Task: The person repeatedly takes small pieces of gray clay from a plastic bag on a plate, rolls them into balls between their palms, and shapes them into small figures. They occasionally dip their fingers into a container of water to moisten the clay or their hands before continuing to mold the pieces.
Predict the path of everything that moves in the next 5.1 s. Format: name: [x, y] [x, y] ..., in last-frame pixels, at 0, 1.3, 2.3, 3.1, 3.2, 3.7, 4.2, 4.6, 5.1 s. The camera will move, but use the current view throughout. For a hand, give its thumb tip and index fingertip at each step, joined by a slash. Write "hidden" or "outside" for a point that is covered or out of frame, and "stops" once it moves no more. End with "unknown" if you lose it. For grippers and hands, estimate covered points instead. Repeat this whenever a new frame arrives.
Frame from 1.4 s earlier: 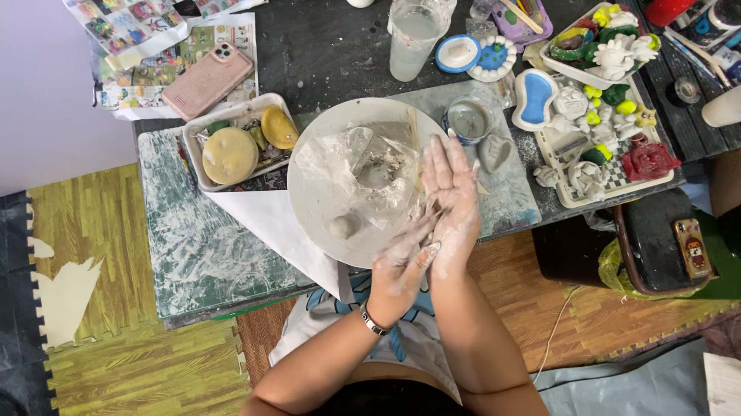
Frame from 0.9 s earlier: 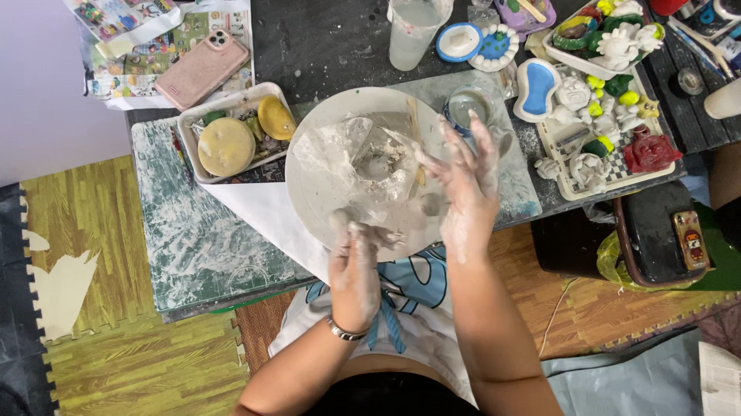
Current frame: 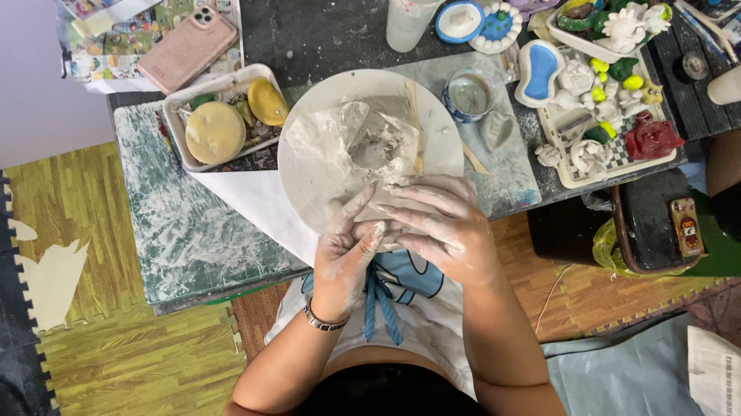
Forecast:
large gray clay ball: [368, 230] [347, 229] [345, 215] [306, 195] [338, 202] [383, 233] [385, 248] [395, 259] [398, 262]
left hand: [377, 232]/[371, 190] [295, 248]/[305, 237] [359, 228]/[338, 188] [286, 201]/[312, 180] [307, 199]/[344, 180] [352, 235]/[387, 204] [362, 256]/[397, 215] [376, 263]/[407, 224] [384, 264]/[415, 226]
right hand: [398, 245]/[392, 211] [430, 25]/[433, 13] outside [427, 177]/[425, 163] [411, 196]/[415, 183] [400, 248]/[400, 222] [388, 267]/[393, 234] [396, 273]/[395, 249] [399, 270]/[403, 247]

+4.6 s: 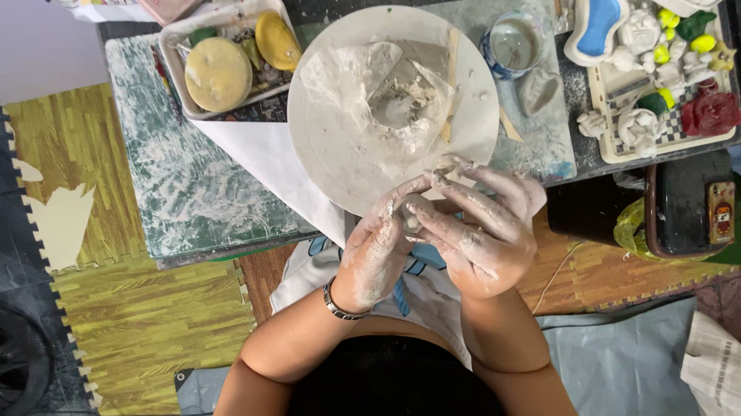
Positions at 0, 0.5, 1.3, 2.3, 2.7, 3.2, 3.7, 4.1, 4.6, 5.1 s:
large gray clay ball: [411, 218] [415, 222] [419, 224] [413, 231] [417, 234] [414, 227] [424, 225] [430, 227] [435, 230] [438, 238]
left hand: [392, 221]/[428, 180] [401, 224]/[438, 183] [404, 239]/[432, 189] [407, 265]/[412, 195] [414, 264]/[422, 195] [405, 253]/[418, 185] [405, 241]/[442, 190] [408, 222]/[437, 199] [403, 214]/[435, 220] [413, 231]/[434, 240]
right hand: [414, 235]/[416, 208] [417, 231]/[424, 206] [423, 242]/[431, 226] [428, 279]/[439, 212] [430, 274]/[444, 216] [433, 282]/[431, 220] [425, 249]/[434, 221] [448, 241]/[444, 202] [413, 254]/[427, 196] [417, 264]/[424, 212]

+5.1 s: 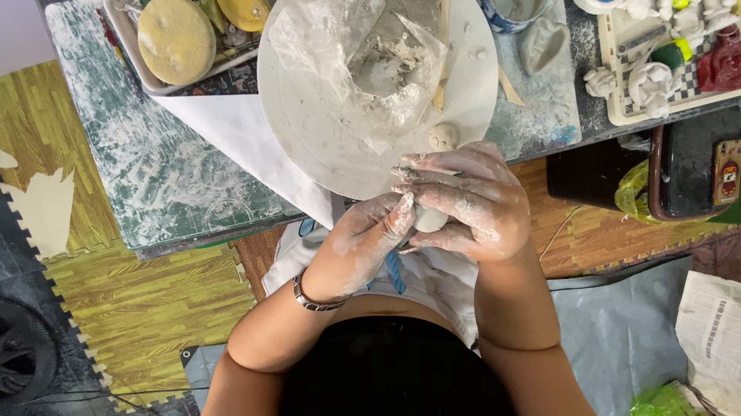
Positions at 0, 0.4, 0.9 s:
large gray clay ball: [428, 215] [426, 215] [420, 201]
left hand: [401, 210]/[424, 217] [399, 207]/[422, 210] [393, 205]/[420, 182]
right hand: [405, 247]/[412, 190] [406, 252]/[410, 183] [447, 191]/[433, 172]

